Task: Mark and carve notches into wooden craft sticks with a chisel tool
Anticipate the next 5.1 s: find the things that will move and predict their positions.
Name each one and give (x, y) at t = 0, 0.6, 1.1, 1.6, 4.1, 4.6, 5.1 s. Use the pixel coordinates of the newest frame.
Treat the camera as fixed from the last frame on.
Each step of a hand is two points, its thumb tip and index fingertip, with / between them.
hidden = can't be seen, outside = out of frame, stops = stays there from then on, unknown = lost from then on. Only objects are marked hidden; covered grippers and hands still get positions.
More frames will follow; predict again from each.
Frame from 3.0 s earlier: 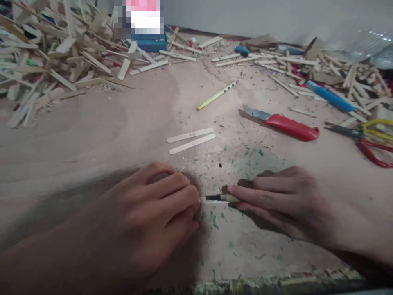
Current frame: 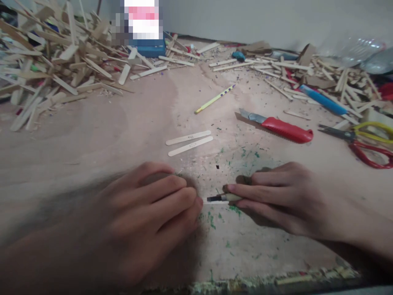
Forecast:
wooden-handled chisel: (232, 197) (233, 197) (252, 179) (239, 197) hidden hidden (233, 197)
left hand: (195, 214)/(195, 213) (190, 204)/(190, 205) (178, 186)/(184, 203) (187, 200)/(186, 209) (183, 221)/(176, 228) (177, 222)/(180, 223) (182, 221)/(179, 228)
right hand: (239, 201)/(223, 194) (238, 201)/(224, 195) (254, 186)/(261, 182) (245, 200)/(234, 201) unknown

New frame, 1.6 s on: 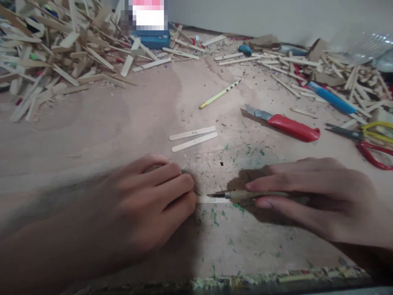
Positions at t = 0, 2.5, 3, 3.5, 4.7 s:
wooden-handled chisel: (244, 195) hidden hidden (237, 195) (234, 199)
wooden craft stick: (205, 200) (214, 199) stops
left hand: (192, 196)/(189, 205) (186, 218)/(178, 224) (180, 218)/(182, 219) (184, 217)/(181, 225) (190, 213)/(185, 225)

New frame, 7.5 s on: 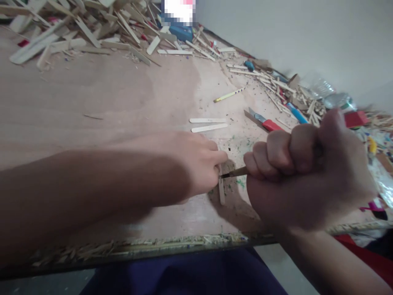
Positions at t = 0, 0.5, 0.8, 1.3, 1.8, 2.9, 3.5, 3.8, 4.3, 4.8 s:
wooden-handled chisel: (241, 172) (239, 174) (239, 174) (239, 175) (239, 175) (238, 181) (243, 179) (240, 181) (240, 180) (236, 183)
wooden craft stick: (222, 184) (222, 184) (223, 183) (223, 184) (224, 185) (223, 186) (226, 189) stops
right hand: (334, 88)/(307, 172) (318, 106)/(305, 181) (321, 101)/(307, 180) (332, 96)/(316, 181) (310, 88)/(313, 186) (289, 116)/(296, 162) (332, 99)/(330, 204) (317, 116)/(320, 207) (313, 130)/(316, 199) (285, 131)/(306, 192)

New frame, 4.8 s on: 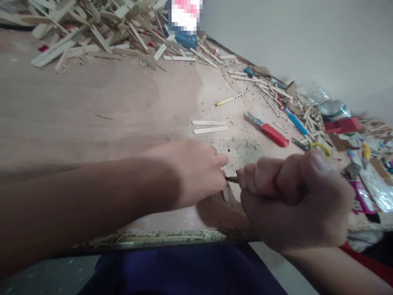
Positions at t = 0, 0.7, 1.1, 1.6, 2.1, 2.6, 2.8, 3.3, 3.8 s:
wooden-handled chisel: (235, 179) (247, 178) (248, 179) (244, 178) (243, 178) (243, 178) (242, 178) (242, 178) (239, 185)
left hand: (195, 178)/(197, 182) (199, 181)/(198, 184) (202, 183)/(200, 185) (203, 184)/(200, 185) (205, 183)/(201, 183) (206, 183)/(201, 183) (205, 183)/(200, 184) (208, 183)/(201, 184) (206, 180)/(202, 184)
right hand: (278, 134)/(296, 188) (296, 133)/(294, 195) (323, 127)/(301, 200) (312, 130)/(301, 196) (313, 127)/(305, 197) (357, 111)/(305, 193) (350, 113)/(300, 190) (322, 125)/(303, 189) (283, 130)/(289, 185)

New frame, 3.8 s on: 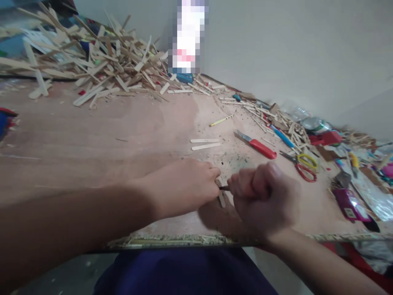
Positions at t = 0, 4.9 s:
wooden-handled chisel: (226, 188) (298, 164)
wooden craft stick: (220, 194) (238, 185)
right hand: (251, 146)/(264, 187) (302, 141)/(275, 170)

